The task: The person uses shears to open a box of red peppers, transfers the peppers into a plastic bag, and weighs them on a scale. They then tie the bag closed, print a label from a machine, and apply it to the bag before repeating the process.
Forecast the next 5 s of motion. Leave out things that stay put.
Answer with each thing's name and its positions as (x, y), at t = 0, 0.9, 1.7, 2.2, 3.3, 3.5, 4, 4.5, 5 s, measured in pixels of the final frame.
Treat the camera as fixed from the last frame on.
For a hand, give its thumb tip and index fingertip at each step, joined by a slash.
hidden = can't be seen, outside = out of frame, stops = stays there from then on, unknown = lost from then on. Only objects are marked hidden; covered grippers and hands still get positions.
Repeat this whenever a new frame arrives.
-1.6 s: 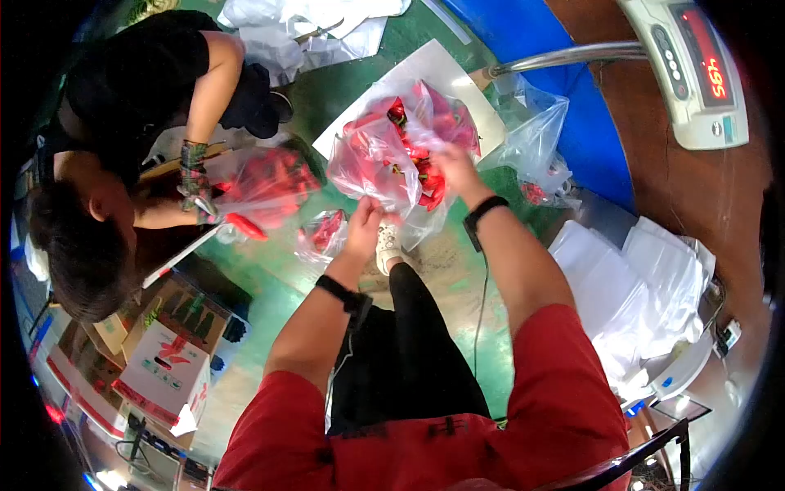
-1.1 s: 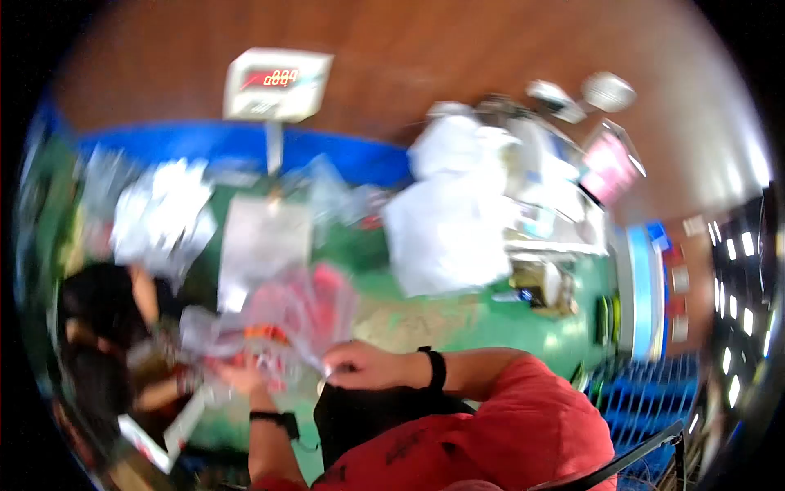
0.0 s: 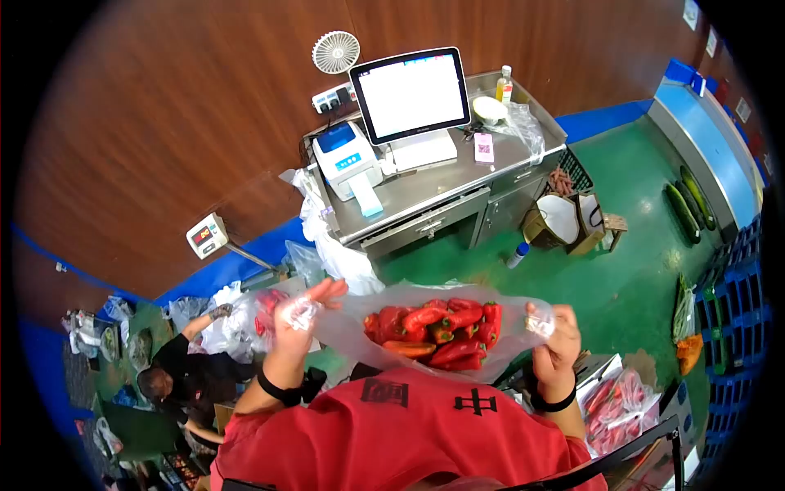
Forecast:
clear bag of red peppers: (432, 331) (414, 112) (428, 115) (440, 142) (419, 137) (423, 152) (423, 162) (421, 157) (431, 188)
white printed label: hidden hidden hidden hidden (355, 176) (356, 181) (372, 183) (389, 185) (408, 187)
left hand: (321, 302)/(327, 276) (441, 82)/(428, 30) (395, 104)/(404, 100) (416, 142)/(410, 147) (350, 179)/(352, 181) (351, 183)/(354, 184) (360, 161)/(358, 160) (417, 166)/(399, 155) (480, 344)/(474, 348)
right hand: (537, 331)/(531, 319) (434, 75)/(441, 62) (479, 94)/(469, 95) (479, 127)/(485, 125) (446, 123)/(432, 111) (456, 152)/(443, 141) (457, 146)/(454, 141) (459, 151)/(453, 144) (458, 175)/(448, 178)

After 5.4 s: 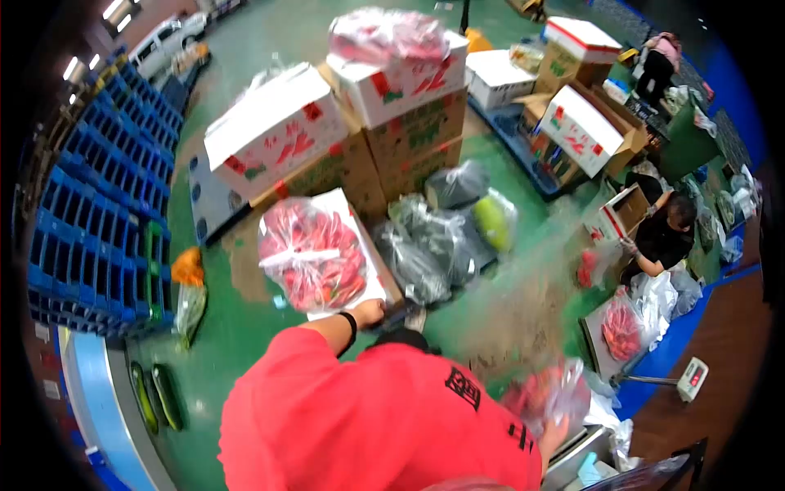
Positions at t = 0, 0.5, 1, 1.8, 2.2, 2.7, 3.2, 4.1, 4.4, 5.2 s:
clear bag of red peppers: (548, 399) (439, 240) (384, 172) hidden hidden hidden hidden hidden hidden hidden
clear bag of red peppers: (621, 327) (621, 327) (621, 327) (621, 327) (621, 327) (621, 327) (621, 327) (686, 334) (707, 333) (689, 340)
white printed label: (513, 389) (422, 217) (363, 177) hidden hidden hidden hidden hidden hidden hidden
left hand: (381, 311)/(384, 307) (357, 323)/(362, 317) (367, 343)/(368, 339) (644, 289)/(652, 288) (688, 373)/(700, 372) (677, 377)/(683, 374) (621, 285)/(612, 279) (696, 321)/(693, 319) (727, 312)/(723, 312) (720, 307)/(712, 314)
right hand: (549, 417)/(556, 407) (465, 237)/(462, 231) (410, 170)/(401, 160) (635, 433)/(641, 439) (630, 445)/(631, 452) (623, 447)/(616, 455) (613, 444)/(608, 454) (626, 444)/(624, 451) (655, 401)/(652, 413) (617, 420)/(609, 414)

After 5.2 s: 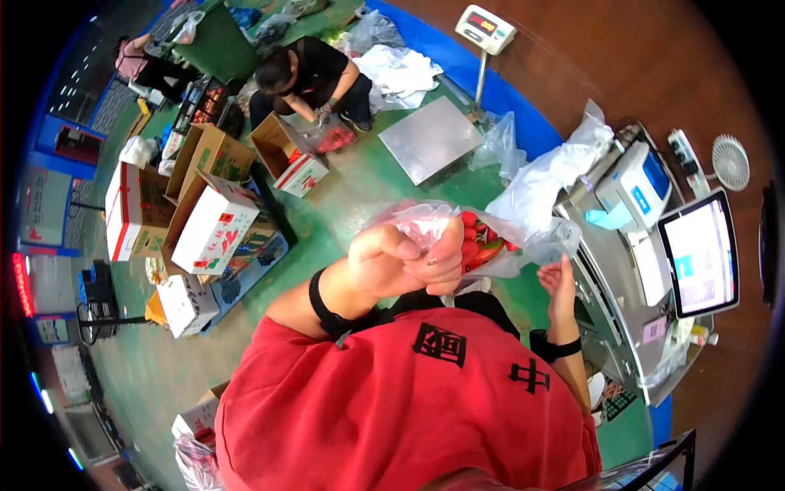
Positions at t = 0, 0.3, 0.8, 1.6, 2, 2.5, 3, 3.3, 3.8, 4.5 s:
clear bag of red peppers: (472, 242) (488, 272) (497, 275) (561, 321) (700, 361) (691, 330) (679, 297) (687, 301) (666, 295) (666, 295)
left hand: (410, 243)/(427, 255) (446, 300)/(461, 300) (478, 336)/(491, 327) (556, 283)/(550, 274) (700, 307)/(738, 320) (702, 319)/(699, 316) (689, 253)/(692, 261) (697, 304)/(710, 295) (610, 209)/(611, 212) (611, 197)/(610, 199)
right hand: (562, 258)/(549, 258) (553, 260)/(549, 258) (577, 244)/(605, 246) (590, 378)/(578, 377) (697, 410)/(712, 395) (716, 324)/(717, 327) (693, 347)/(692, 337) (705, 303)/(706, 293) (689, 321)/(697, 316) (691, 310)/(697, 309)

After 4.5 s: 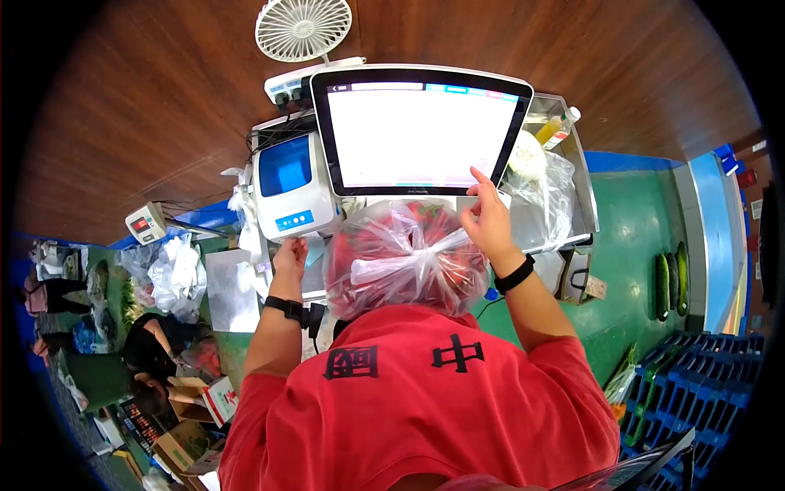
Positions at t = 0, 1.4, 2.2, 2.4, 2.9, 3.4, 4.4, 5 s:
clear bag of red peppers: (405, 260) (376, 287) (390, 428) (409, 448) (402, 458) (402, 458) hidden hidden
thin clear plastic bag: hidden hidden hidden hidden hidden hidden (190, 374) (184, 393)
white printed label: (307, 237) (338, 290) (409, 486) hidden hidden hidden hidden hidden
left hand: (292, 234)/(296, 235) (363, 371)/(357, 369) (494, 437)/(493, 432) (506, 435)/(503, 431) (475, 446)/(479, 441) (350, 472)/(351, 469) (152, 397)/(142, 389) (133, 408)/(128, 411)
right hand: (468, 206)/(475, 195) (414, 289)/(402, 278) (400, 462)/(402, 464) (408, 485)/(410, 484) (357, 437)/(354, 431) (215, 262)/(222, 257) (152, 387)/(150, 389) (148, 403)/(153, 403)

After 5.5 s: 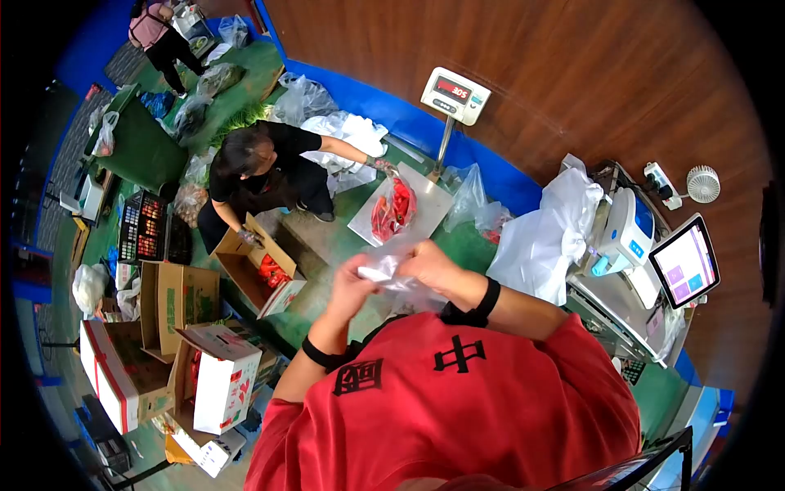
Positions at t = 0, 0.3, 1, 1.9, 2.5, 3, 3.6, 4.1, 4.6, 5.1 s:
smaller clear bag of red peppers: (392, 211) (392, 211) (392, 211) (397, 211) (475, 285) (530, 338) (545, 354) (533, 323) (537, 308) (485, 306)
thin clear plastic bag: (395, 273) (374, 244) (345, 268) (290, 229) stops
left hand: (384, 277)/(376, 272) (290, 263)/(286, 264) (308, 270)/(310, 269) (361, 265)/(349, 263) (376, 291)/(377, 294) (565, 335)/(599, 321) (590, 355)/(628, 326) (552, 308)/(565, 307) (545, 366)/(560, 353) (477, 299)/(461, 294)
right hand: (392, 266)/(390, 267) (464, 204)/(470, 201) (473, 106)/(480, 104) (403, 212)/(403, 215) (561, 266)/(548, 255) (582, 331)/(578, 325) (610, 368)/(616, 363) (604, 353)/(597, 349) (608, 330)/(616, 330) (542, 321)/(553, 321)

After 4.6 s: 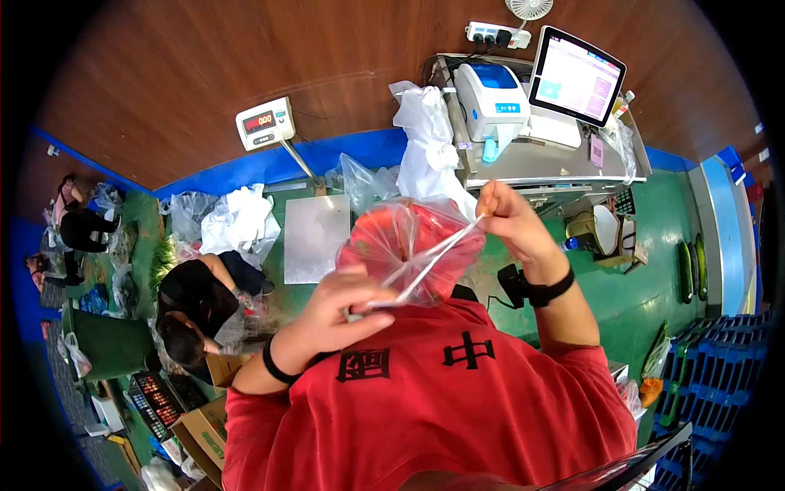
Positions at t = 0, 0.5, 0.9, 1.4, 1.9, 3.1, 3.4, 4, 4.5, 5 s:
smaller clear bag of red peppers: (411, 249) (380, 275) (409, 233) (424, 224) (397, 266) (423, 482) (456, 481) (458, 447) (455, 432) (455, 432)
white printed label: hidden hidden hidden (516, 117) (505, 125) (456, 459) outside (467, 467) hidden hidden
left hand: (387, 321)/(395, 298) (352, 283)/(336, 289) (386, 261)/(374, 256) (413, 233)/(407, 248) (390, 275)/(397, 285) (427, 481)/(421, 479) (450, 485)/(447, 484) (466, 447)/(467, 443) (466, 423)/(467, 418) (429, 433)/(431, 432)
right hand: (479, 220)/(488, 212) (397, 267)/(406, 259) (408, 250)/(411, 233) (489, 143)/(484, 143) (507, 127)/(502, 130) (409, 478)/outside (431, 483)/outside (336, 406)/(337, 403) (359, 368)/(361, 364) (381, 262)/(380, 252)

